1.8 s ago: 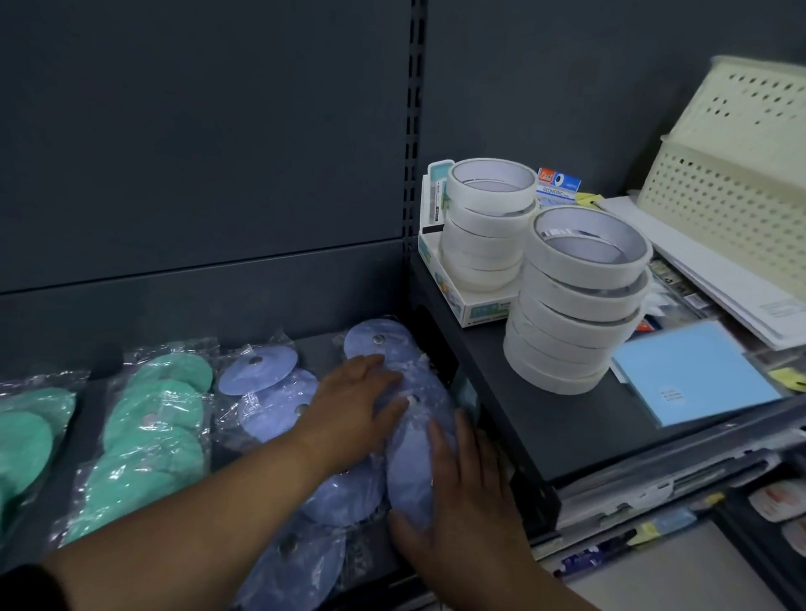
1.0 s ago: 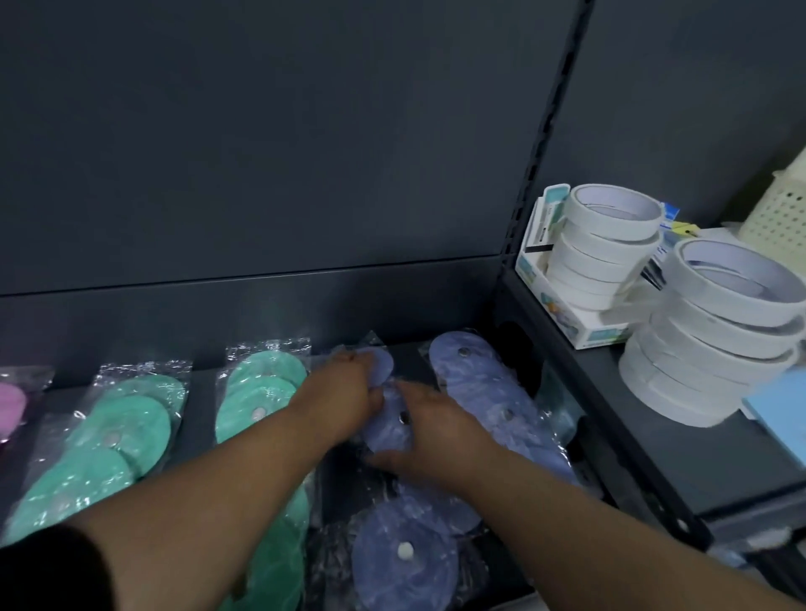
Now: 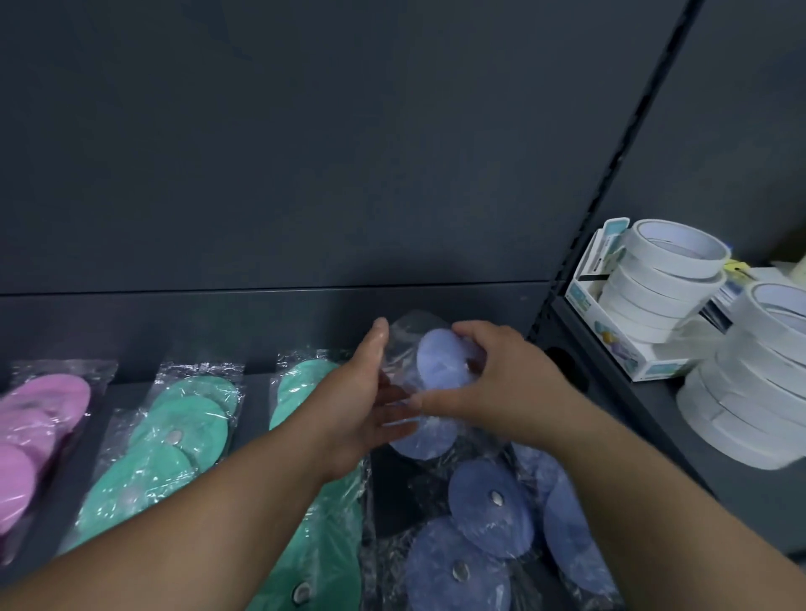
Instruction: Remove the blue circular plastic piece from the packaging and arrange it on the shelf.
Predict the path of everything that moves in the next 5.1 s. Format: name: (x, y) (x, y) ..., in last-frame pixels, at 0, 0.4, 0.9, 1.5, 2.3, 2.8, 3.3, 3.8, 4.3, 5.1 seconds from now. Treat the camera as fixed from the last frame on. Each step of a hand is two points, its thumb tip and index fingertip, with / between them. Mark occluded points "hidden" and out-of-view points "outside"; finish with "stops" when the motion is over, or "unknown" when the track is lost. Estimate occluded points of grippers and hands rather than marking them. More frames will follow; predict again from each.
bagged blue plastic disc: (441, 359) (386, 376) (357, 357) (416, 332) (368, 316) (353, 297) (417, 355) (412, 373) stops
bagged blue plastic disc: (410, 412) (411, 397) (412, 381) (398, 382) (372, 378) (366, 357) (407, 396) (412, 404) (417, 412) (417, 412)
bagged blue plastic disc: (424, 437) (424, 437) (424, 437) (424, 437) (415, 438) (476, 349) (447, 420) (445, 435) (436, 451) (436, 451)
bagged blue plastic disc: (491, 506) (491, 506) (491, 506) (491, 506) (491, 506) (491, 506) (491, 506) (491, 506) (468, 519) (466, 534)
bagged blue plastic disc: (457, 571) (457, 571) (457, 571) (457, 571) (457, 571) (457, 571) (457, 571) (457, 571) (472, 599) (490, 605)
left hand: (390, 323)/(426, 367) (360, 369)/(371, 350) (324, 330)/(325, 315) (370, 345)/(373, 333) (341, 322)/(327, 313) (328, 307)/(324, 291) (392, 364)/(398, 348) (454, 447)/(449, 388) (497, 562)/(458, 461) outside/(503, 535)
right hand: (407, 405)/(446, 320) (399, 367)/(422, 372) (386, 394)/(427, 365) (442, 346)/(439, 337) (395, 429)/(423, 374) (484, 322)/(488, 317) (470, 389)/(473, 390) (468, 401)/(470, 374) (482, 529)/(473, 503) (519, 538)/(503, 534)

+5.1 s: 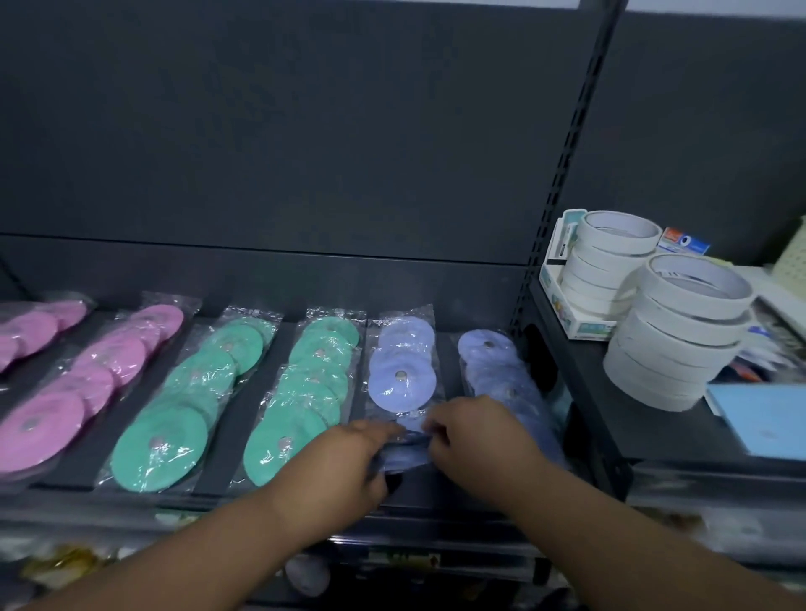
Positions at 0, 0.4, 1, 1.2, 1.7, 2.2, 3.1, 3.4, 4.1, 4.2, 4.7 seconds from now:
bagged blue plastic disc: (402, 382) (402, 382) (402, 382) (402, 382) (402, 382) (402, 382) (402, 382) (402, 382) (407, 362) (408, 360) (409, 356)
bagged blue plastic disc: (408, 431) (431, 419) (453, 380) (422, 397) (432, 412) (482, 401) (413, 427) (412, 416) stops
bagged blue plastic disc: (401, 456) (384, 413) (405, 434) (410, 446) (410, 446) (412, 438) (416, 477) (412, 473) (399, 464) stops
left hand: (385, 461)/(421, 415) (386, 377)/(404, 353) (471, 506)/(464, 455) (412, 363)/(432, 381) (400, 383)/(405, 367) (418, 469)/(378, 383) (418, 431)/(386, 386) (421, 443)/(397, 390) (399, 352)/(386, 327) (400, 346)/(385, 324) (397, 341)/(401, 321)
right hand: (436, 426)/(430, 428) (444, 376)/(431, 368) (467, 352)/(456, 349) (441, 380)/(431, 375) (428, 405)/(443, 397) (480, 387)/(482, 386) (425, 455)/(438, 396) (409, 442)/(431, 376) (416, 369)/(430, 339) (412, 355)/(424, 332) (420, 350)/(427, 353)

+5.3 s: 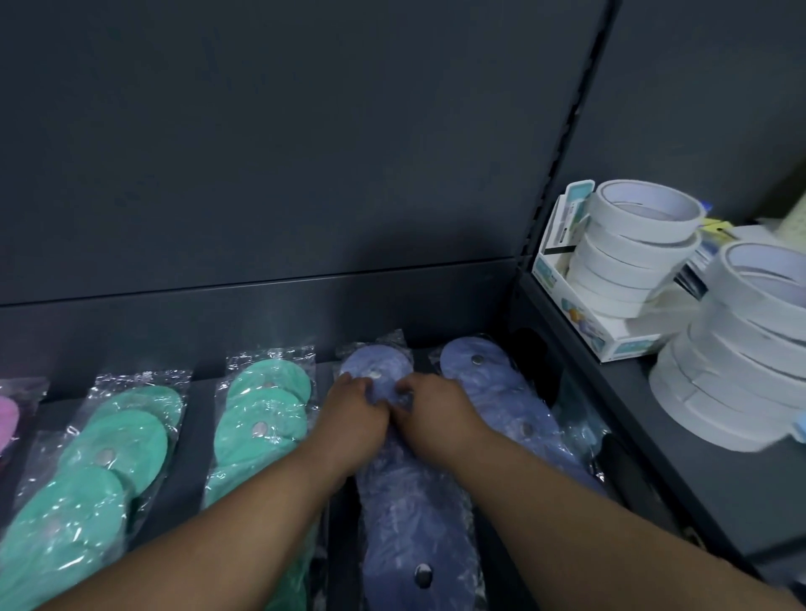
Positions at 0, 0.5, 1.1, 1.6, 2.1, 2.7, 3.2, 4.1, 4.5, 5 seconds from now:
bagged blue plastic disc: (421, 574) (421, 574) (421, 574) (421, 574) (421, 574) (421, 574) (421, 574) (421, 574) (421, 574) outside
row of bagged blue discs: (516, 416) (509, 440) (497, 438) (484, 436) (485, 438) (492, 471) (472, 437) (480, 430) (480, 427) (499, 438)
left hand: (377, 397)/(378, 384) (503, 526)/(467, 432) (493, 513)/(462, 428) (490, 540)/(457, 510) (468, 417)/(449, 369) (428, 415)/(398, 355) (450, 374)/(445, 358) (494, 441)/(470, 382) (420, 467)/(408, 404) (399, 532)/(357, 457)
right hand: (394, 397)/(396, 384) (519, 538)/(542, 430) (512, 566)/(547, 438) (502, 540)/(527, 433) (484, 449)/(516, 386) (419, 422)/(449, 343) (440, 483)/(492, 388) (487, 545)/(511, 422) (478, 517)/(487, 429) (418, 555)/(413, 441)

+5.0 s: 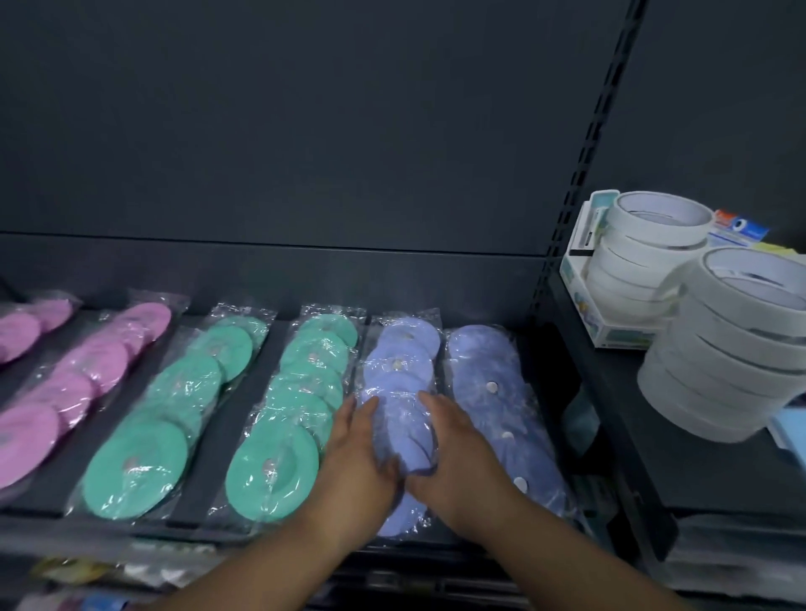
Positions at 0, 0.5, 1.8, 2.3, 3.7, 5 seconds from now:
bagged blue plastic disc: (399, 508) (397, 482) stops
row of bagged green discs: (296, 413) (296, 413) (304, 412) (302, 410) (328, 379) (328, 379)
row of bagged green discs: (174, 413) (174, 413) (174, 413) (174, 413) (190, 406) (165, 411)
left hand: (393, 443)/(373, 381) (393, 371)/(378, 325) (262, 402)/(251, 366) (260, 434)/(257, 380) (161, 350)/(171, 319) (81, 449)/(87, 399)
right hand: (402, 461)/(418, 379) (399, 400)/(419, 347) (273, 462)/(317, 360) (247, 488)/(305, 367) (198, 352)/(226, 314) (115, 474)/(151, 381)

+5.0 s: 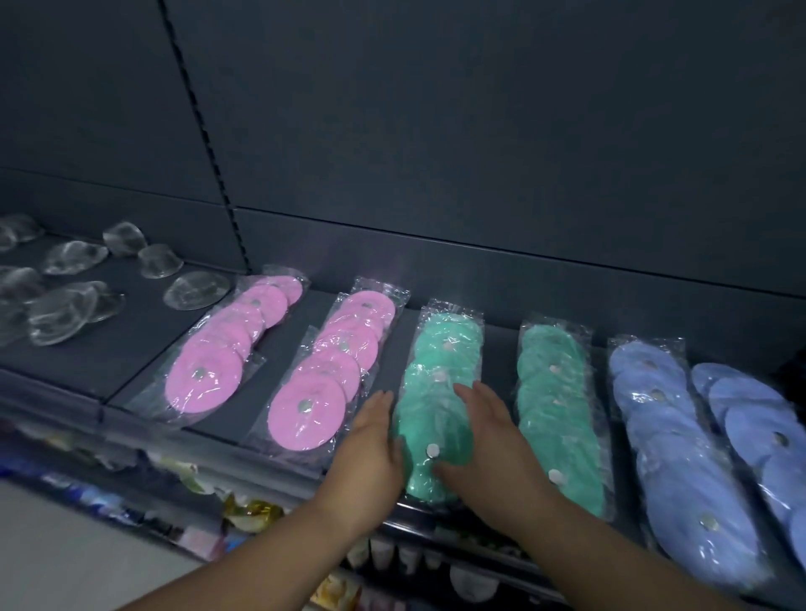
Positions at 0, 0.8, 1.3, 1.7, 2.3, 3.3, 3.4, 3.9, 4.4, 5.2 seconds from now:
row of bagged green discs: (438, 403) (436, 379) stops
row of bagged pink discs: (335, 368) (352, 376) (360, 389) (355, 391) (388, 367) stops
row of bagged pink discs: (230, 340) (230, 340) (230, 340) (230, 340) (234, 344) (253, 350) (256, 351) (222, 334) (210, 338) (183, 331)
left hand: (395, 429)/(388, 381) (303, 361)/(312, 338) (331, 324)/(329, 295) (288, 304)/(295, 269) (189, 339)/(203, 309) (256, 277)/(255, 264) (263, 279)/(264, 265) (218, 322)/(212, 297) (194, 373)/(195, 326) (154, 340)/(146, 299)
right hand: (432, 459)/(452, 375) (325, 402)/(345, 361) (348, 337)/(371, 315) (320, 313)/(336, 282) (178, 379)/(246, 318) (244, 308)/(277, 280) (241, 308)/(287, 283) (225, 342)/(241, 304) (210, 383)/(238, 310) (176, 336)/(203, 299)

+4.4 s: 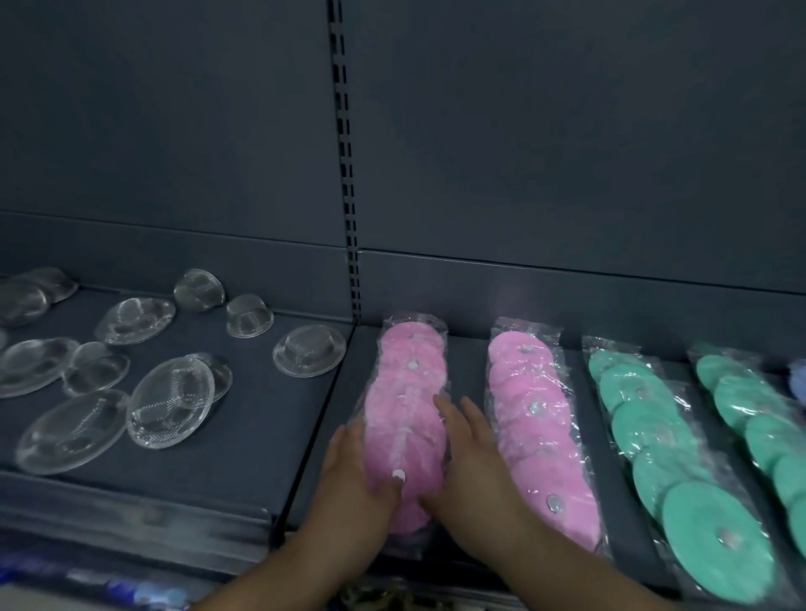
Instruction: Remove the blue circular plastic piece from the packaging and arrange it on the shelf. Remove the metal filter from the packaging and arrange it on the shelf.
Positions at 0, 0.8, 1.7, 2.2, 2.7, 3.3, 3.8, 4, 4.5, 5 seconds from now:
row of bagged pink discs: (405, 422) (402, 423) (339, 328) stops
large metal mesh strainer: (170, 402) (170, 402) (170, 402) (119, 389) (67, 375) outside outside outside stops
large metal mesh strainer: (73, 431) (73, 431) (86, 421) (47, 364) outside outside outside outside outside outside
wide-rimmed metal mesh strainer: (310, 350) (310, 350) (215, 373) (157, 360) hidden hidden hidden hidden hidden hidden
left hand: (401, 471)/(370, 405) (336, 433)/(304, 379) (61, 452)/(86, 402) (59, 389)/(55, 335) outside outside outside outside outside outside
right hand: (421, 481)/(433, 383) (382, 430)/(388, 374) (140, 361)/(215, 330) (56, 413)/(134, 334) (28, 399)/(89, 317) outside outside outside outside outside

